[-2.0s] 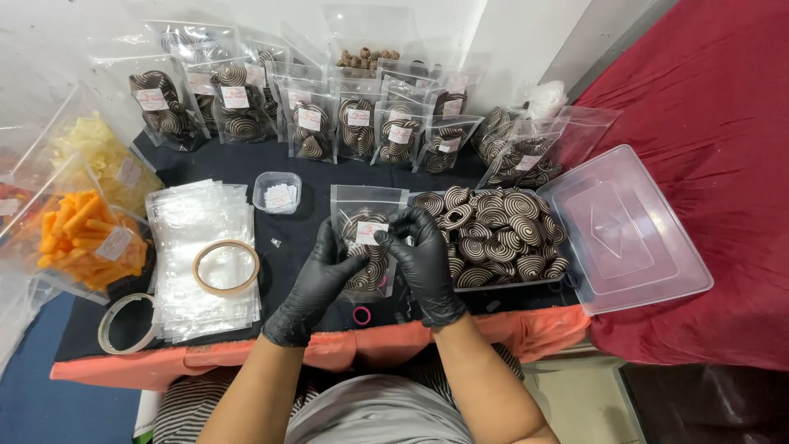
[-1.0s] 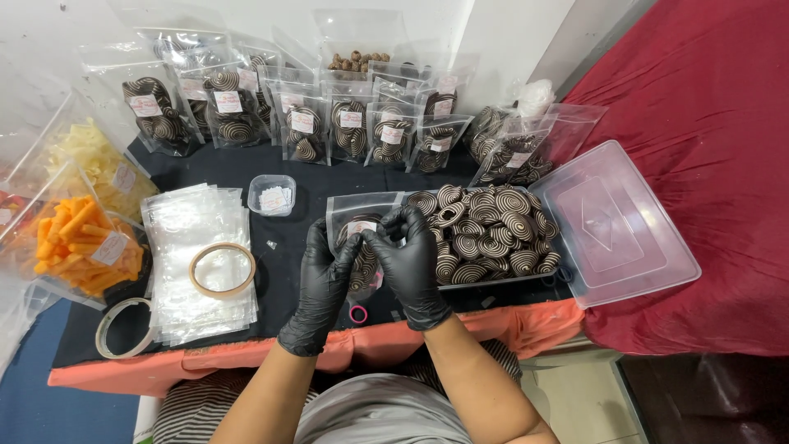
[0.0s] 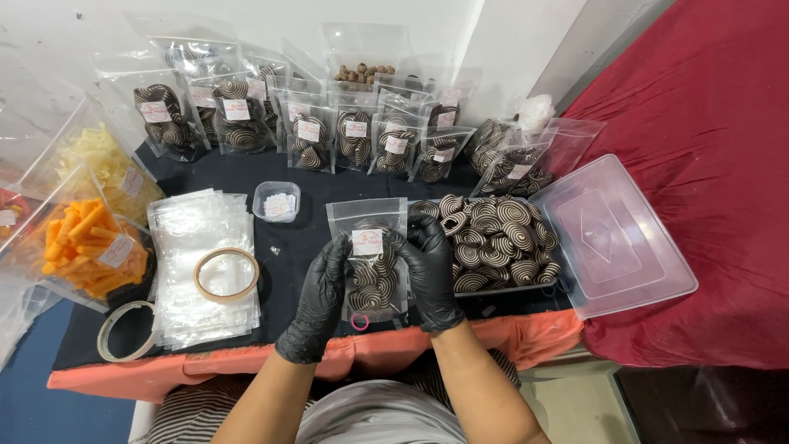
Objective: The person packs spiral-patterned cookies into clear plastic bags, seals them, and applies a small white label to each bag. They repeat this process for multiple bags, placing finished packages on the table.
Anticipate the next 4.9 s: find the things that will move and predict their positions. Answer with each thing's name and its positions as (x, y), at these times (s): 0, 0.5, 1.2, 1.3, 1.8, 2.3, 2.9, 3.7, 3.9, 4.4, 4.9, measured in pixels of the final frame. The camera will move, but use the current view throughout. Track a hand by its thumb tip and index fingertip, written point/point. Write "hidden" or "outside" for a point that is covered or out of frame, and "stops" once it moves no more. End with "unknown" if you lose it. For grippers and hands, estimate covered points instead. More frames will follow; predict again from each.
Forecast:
labeled clear bag of spiral cookies: (370, 258) (362, 259) (370, 271) (370, 271) (371, 267) (370, 269) (365, 270) (353, 272) (352, 272) (352, 274) (347, 270)
left hand: (337, 244)/(354, 239) (334, 246)/(347, 235) (347, 252)/(360, 237) (355, 254)/(360, 240) (378, 257)/(369, 245) (370, 252)/(361, 236) (365, 256)/(358, 238) (364, 254)/(354, 234) (366, 255)/(355, 234) (366, 251)/(360, 233) (359, 245)/(354, 230)
right hand: (388, 233)/(405, 219) (407, 234)/(411, 222) (379, 246)/(396, 227) (379, 247)/(397, 228) (372, 247)/(405, 219) (401, 233)/(407, 212) (374, 250)/(394, 218) (390, 265)/(388, 244) (384, 267)/(379, 245) (387, 269)/(375, 242) (389, 271)/(366, 244)

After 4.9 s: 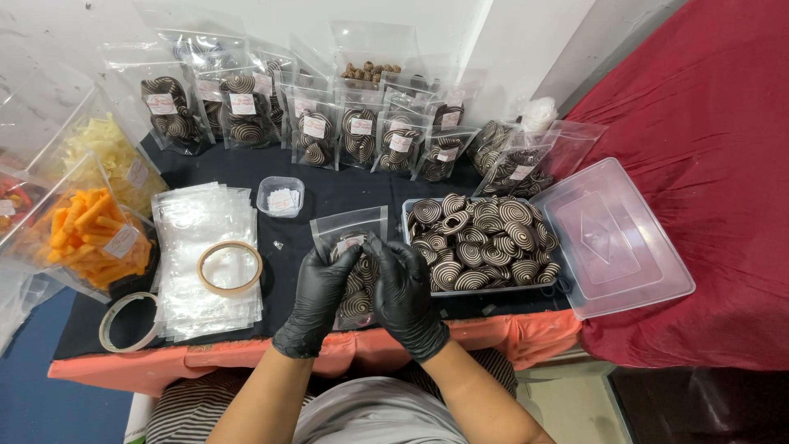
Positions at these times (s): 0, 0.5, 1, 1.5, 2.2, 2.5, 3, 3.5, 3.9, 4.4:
left hand: (366, 241)/(360, 226) (362, 249)/(355, 233) (369, 257)/(359, 240) (363, 255)/(353, 244) (368, 251)/(356, 240) (367, 250)/(355, 238) (368, 269)/(356, 241) (370, 272)/(358, 240) (363, 262)/(352, 243) (364, 255)/(343, 229)
right hand: (395, 267)/(373, 240) (380, 248)/(398, 219) (363, 253)/(382, 228) (371, 249)/(402, 215) (358, 255)/(378, 222) (358, 257)/(377, 219) (368, 253)/(382, 223) (362, 253)/(380, 224) (360, 252)/(374, 226) (351, 228)/(348, 219)

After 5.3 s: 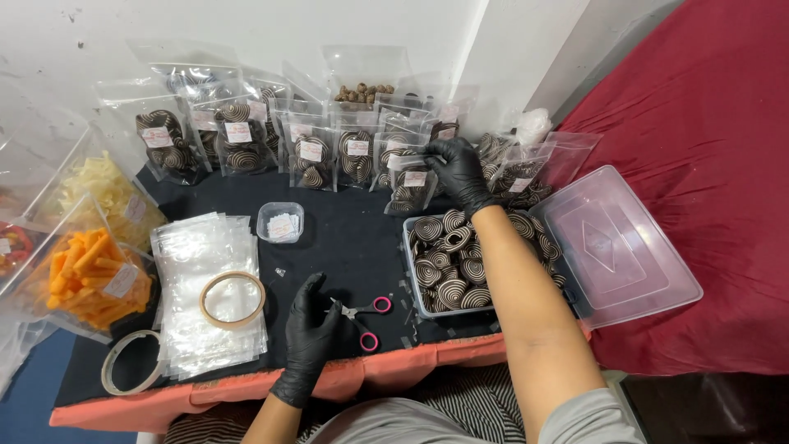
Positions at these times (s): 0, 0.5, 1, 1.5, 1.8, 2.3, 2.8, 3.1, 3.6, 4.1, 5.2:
clear unlabeled zip bag: hidden hidden hidden hidden (207, 263) (207, 263) (199, 263) (197, 261) (184, 194) (409, 274) (369, 304)
brown tape roll: (233, 300) (233, 300) (233, 300) (233, 300) (233, 300) (233, 300) (255, 303) stops
left hand: (335, 306)/(319, 277) (335, 305)/(320, 277) (331, 307)/(317, 280) (331, 291)/(321, 268) (342, 294)/(330, 282) (335, 290)/(321, 273) (335, 289)/(325, 273) (334, 290)/(327, 275) (334, 293)/(331, 283) (381, 330)/(377, 306) (342, 280)/(336, 272)
right hand: (430, 160)/(425, 149) (426, 159)/(423, 141) (432, 154)/(428, 129) (300, 223)/(296, 215) (260, 257)/(257, 249) (231, 260)/(222, 229) (228, 235)/(224, 224) (213, 235)/(212, 209) (222, 179)/(228, 162) (459, 268)/(468, 257) (376, 260)/(373, 258)

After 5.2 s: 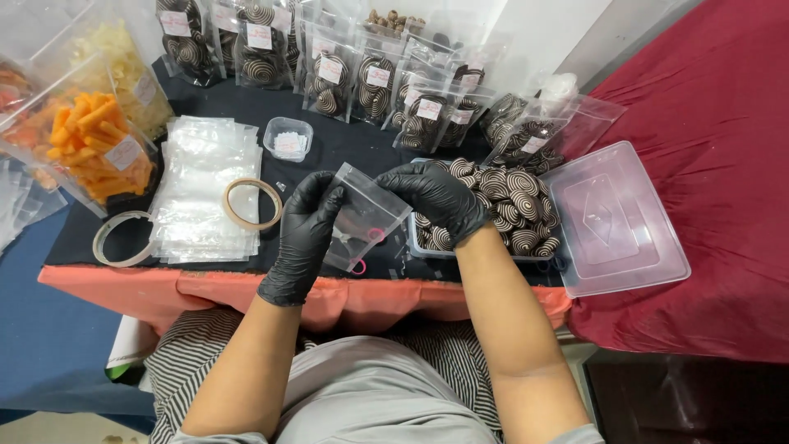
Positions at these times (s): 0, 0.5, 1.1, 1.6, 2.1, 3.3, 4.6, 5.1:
clear unlabeled zip bag: (365, 217) (357, 212) (353, 223) (355, 221) (356, 221) (354, 216) (346, 167) (339, 181)
left hand: (343, 188)/(338, 180) (347, 191)/(341, 178) (355, 207)/(354, 193) (357, 208)/(358, 194) (355, 206)/(356, 193) (350, 202)/(347, 187) (375, 182)/(356, 190) (331, 145)/(347, 161)
right hand: (379, 175)/(376, 174) (369, 216)/(349, 192) (377, 225)/(361, 213) (376, 222)/(362, 211) (375, 223)/(361, 211) (371, 218)/(359, 203) (387, 173)/(377, 155) (372, 190)/(371, 185)

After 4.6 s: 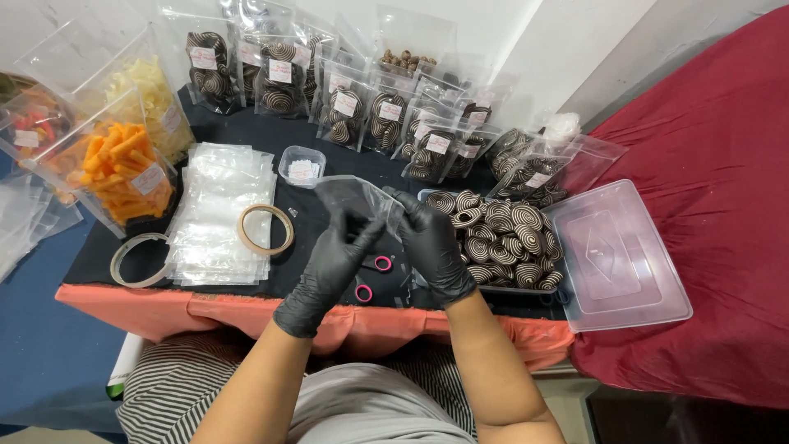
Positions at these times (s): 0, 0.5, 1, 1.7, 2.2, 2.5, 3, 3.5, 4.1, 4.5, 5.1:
clear unlabeled zip bag: (360, 203) (352, 216) (370, 225) (381, 223) (399, 228) (404, 224) (416, 196) (416, 191) (398, 214) stops
curled spiral cookie: (466, 217) (466, 217) (466, 217) (466, 217) (466, 217) (466, 217) (466, 217) (466, 217) (466, 217) (464, 218) (445, 210)
left hand: (387, 219)/(367, 225) (345, 180)/(359, 194) (334, 190)/(307, 191) (343, 200)/(338, 196) (373, 246)/(399, 185) (373, 218)/(402, 189) (393, 233)/(417, 165) (401, 220)/(398, 161) (394, 243)/(382, 193) (394, 247)/(382, 197) (397, 249)/(385, 197)
right hand: (398, 210)/(389, 192) (384, 226)/(383, 222) (398, 235)/(389, 227) (424, 243)/(412, 236) (431, 217)/(412, 217) (430, 212)/(406, 221) (439, 181)/(417, 194) (481, 161)/(458, 171) (478, 231)/(478, 226) (475, 221)/(474, 217) (461, 205)/(458, 196)

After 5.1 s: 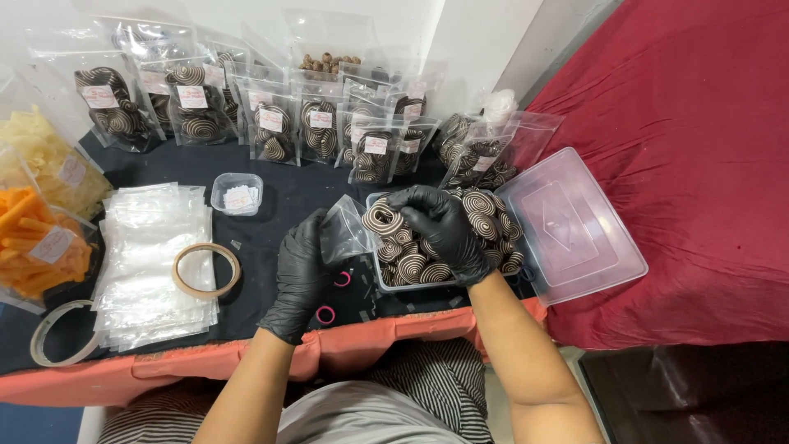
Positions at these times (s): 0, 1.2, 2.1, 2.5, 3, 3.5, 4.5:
clear unlabeled zip bag: (344, 231) (349, 227) (354, 218) (352, 220) (357, 221) (360, 218) (367, 232)
curled spiral cookie: (382, 218) (345, 244) (328, 249) (326, 250) (330, 248) (331, 234) (337, 234)
round spiral cookie: hidden hidden (421, 199) (421, 198) (394, 203) (386, 217) (379, 238)
left hand: (349, 263)/(325, 212) (370, 253)/(328, 192) (354, 253)/(323, 213) (348, 256)/(321, 212) (354, 259)/(329, 209) (358, 255)/(286, 197) (344, 242)/(335, 226)
right hand: (398, 210)/(393, 202) (364, 244)/(360, 229) (417, 225)/(418, 224) (415, 207)/(415, 205) (405, 201)/(406, 178) (399, 200)/(394, 187) (388, 233)/(381, 219)

